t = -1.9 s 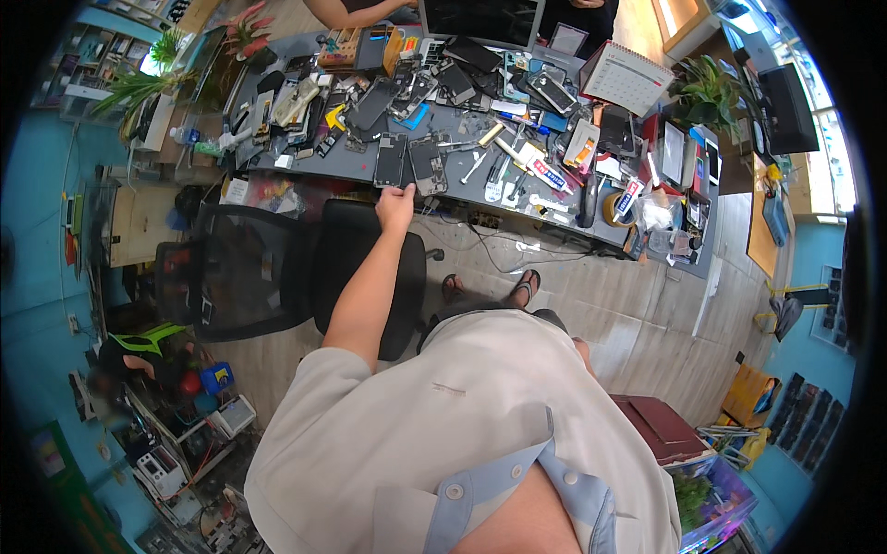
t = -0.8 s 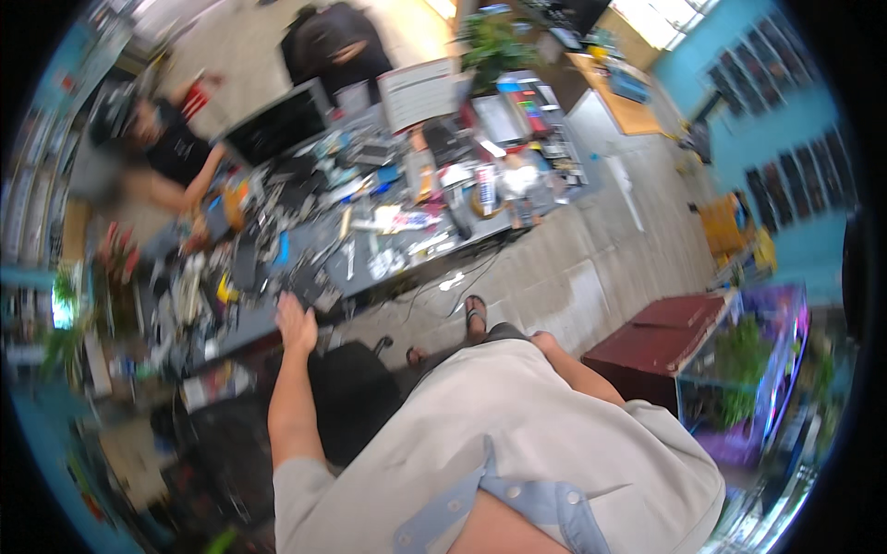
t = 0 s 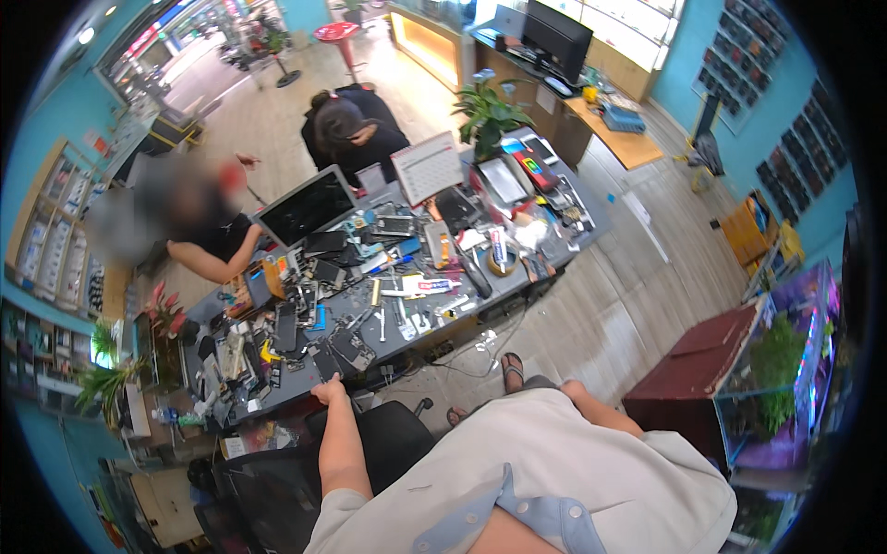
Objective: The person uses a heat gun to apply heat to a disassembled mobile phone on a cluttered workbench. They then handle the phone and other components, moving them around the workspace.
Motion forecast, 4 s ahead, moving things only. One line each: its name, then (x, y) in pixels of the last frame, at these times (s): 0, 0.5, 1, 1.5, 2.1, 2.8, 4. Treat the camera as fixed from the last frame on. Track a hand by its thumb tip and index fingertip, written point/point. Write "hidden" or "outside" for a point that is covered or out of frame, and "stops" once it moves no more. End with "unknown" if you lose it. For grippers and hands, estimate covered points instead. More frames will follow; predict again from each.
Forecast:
left hand: (337, 374)/(320, 384) (330, 370)/(317, 379) (329, 368)/(324, 373) (328, 370)/(324, 375) (327, 370)/(322, 375) (337, 366)/(333, 365) (344, 373)/(327, 377)
right hand: (551, 387)/(559, 390) (552, 386)/(558, 387) (552, 385)/(559, 385) (553, 383)/(559, 384) (553, 383)/(558, 384) (569, 387)/(573, 388) (561, 386)/(565, 387)

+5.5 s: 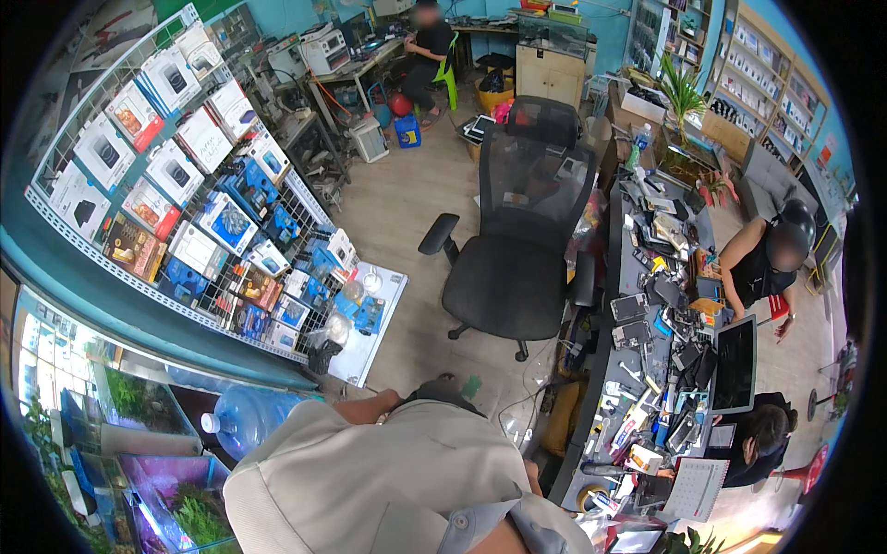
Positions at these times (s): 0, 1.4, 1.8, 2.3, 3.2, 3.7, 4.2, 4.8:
left hand: (408, 403)/(400, 404) (424, 367)/(418, 379) (416, 376)/(411, 385) (410, 377)/(404, 387) (399, 383)/(399, 387) (374, 398)/(370, 398) (359, 310)/(363, 314) (347, 326)/(353, 335)
right hand: (512, 456)/(515, 463) (519, 428)/(522, 436) (514, 425)/(517, 433) (512, 426)/(515, 432) (508, 431)/(509, 436) (504, 427)/(501, 433) (477, 330)/(477, 337) (433, 235)/(437, 243)

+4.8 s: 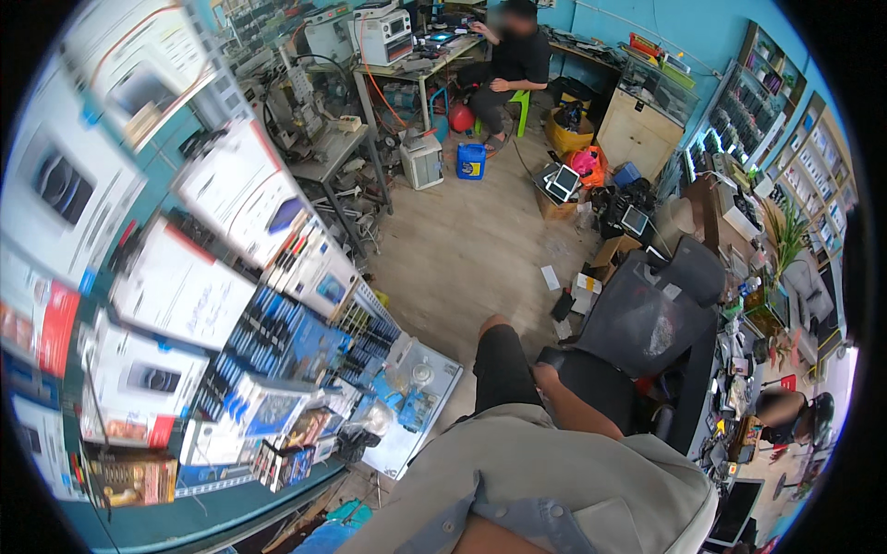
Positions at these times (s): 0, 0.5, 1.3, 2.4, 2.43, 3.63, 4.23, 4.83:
left hand: (406, 449)/(410, 456) (421, 326)/(426, 336) (445, 212)/(443, 221) (451, 162)/(447, 173) (452, 162)/(448, 173) (468, 173)/(466, 183) (468, 202)/(470, 210) (471, 221)/(474, 229)
right hand: (526, 365)/(526, 373) (542, 322)/(537, 328) (547, 239)/(548, 246) (537, 182)/(541, 185) (538, 182)/(542, 185) (541, 178)/(543, 180) (541, 169)/(543, 170) (465, 79)/(467, 81)

